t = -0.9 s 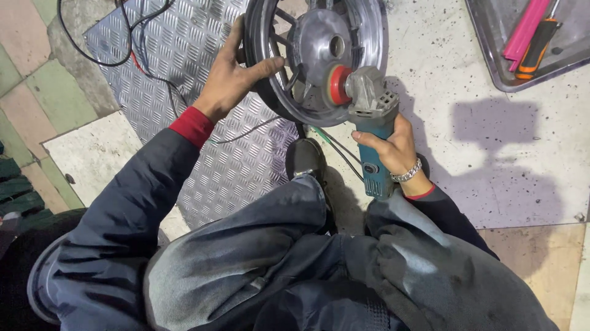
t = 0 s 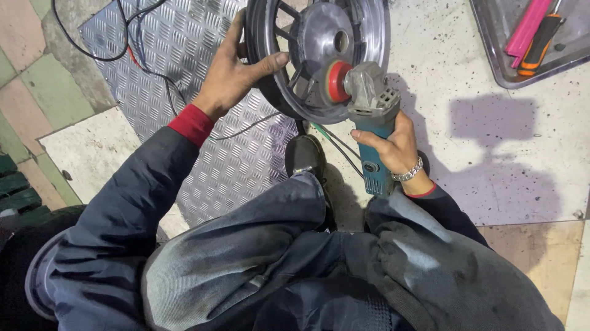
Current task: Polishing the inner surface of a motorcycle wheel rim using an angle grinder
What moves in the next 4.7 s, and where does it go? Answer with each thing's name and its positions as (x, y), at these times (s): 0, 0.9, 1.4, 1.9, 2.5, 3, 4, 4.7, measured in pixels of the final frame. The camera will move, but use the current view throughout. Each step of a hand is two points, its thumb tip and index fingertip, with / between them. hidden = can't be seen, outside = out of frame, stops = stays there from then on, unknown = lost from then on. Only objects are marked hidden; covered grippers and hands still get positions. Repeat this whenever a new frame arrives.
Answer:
grey motorcycle wheel rim: (321, 41) (338, 32) (342, 35) (341, 38) (340, 40) (342, 46) (340, 51) (341, 52)
teal angle grinder with red brush: (372, 119) (369, 129) (368, 129) (371, 133) (375, 129) (365, 135) (370, 137) (362, 140)
left hand: (282, 60)/(240, 10) (296, 55)/(264, 44) (298, 57)/(267, 47) (299, 65)/(268, 53) (297, 75)/(266, 23) (298, 66)/(270, 46) (295, 72)/(265, 53) (298, 77)/(266, 60)
right hand: (354, 132)/(367, 111) (353, 144)/(359, 123) (349, 144)/(358, 122) (353, 148)/(359, 128) (357, 143)/(363, 119) (348, 152)/(354, 130) (354, 153)/(360, 132) (347, 155)/(352, 133)

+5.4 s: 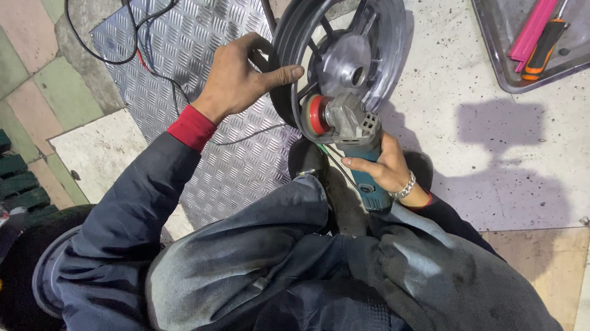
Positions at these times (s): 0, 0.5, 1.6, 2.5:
left hand: (301, 73)/(273, 60) (299, 79)/(272, 57) (292, 80)/(273, 58) (293, 91)/(277, 65)

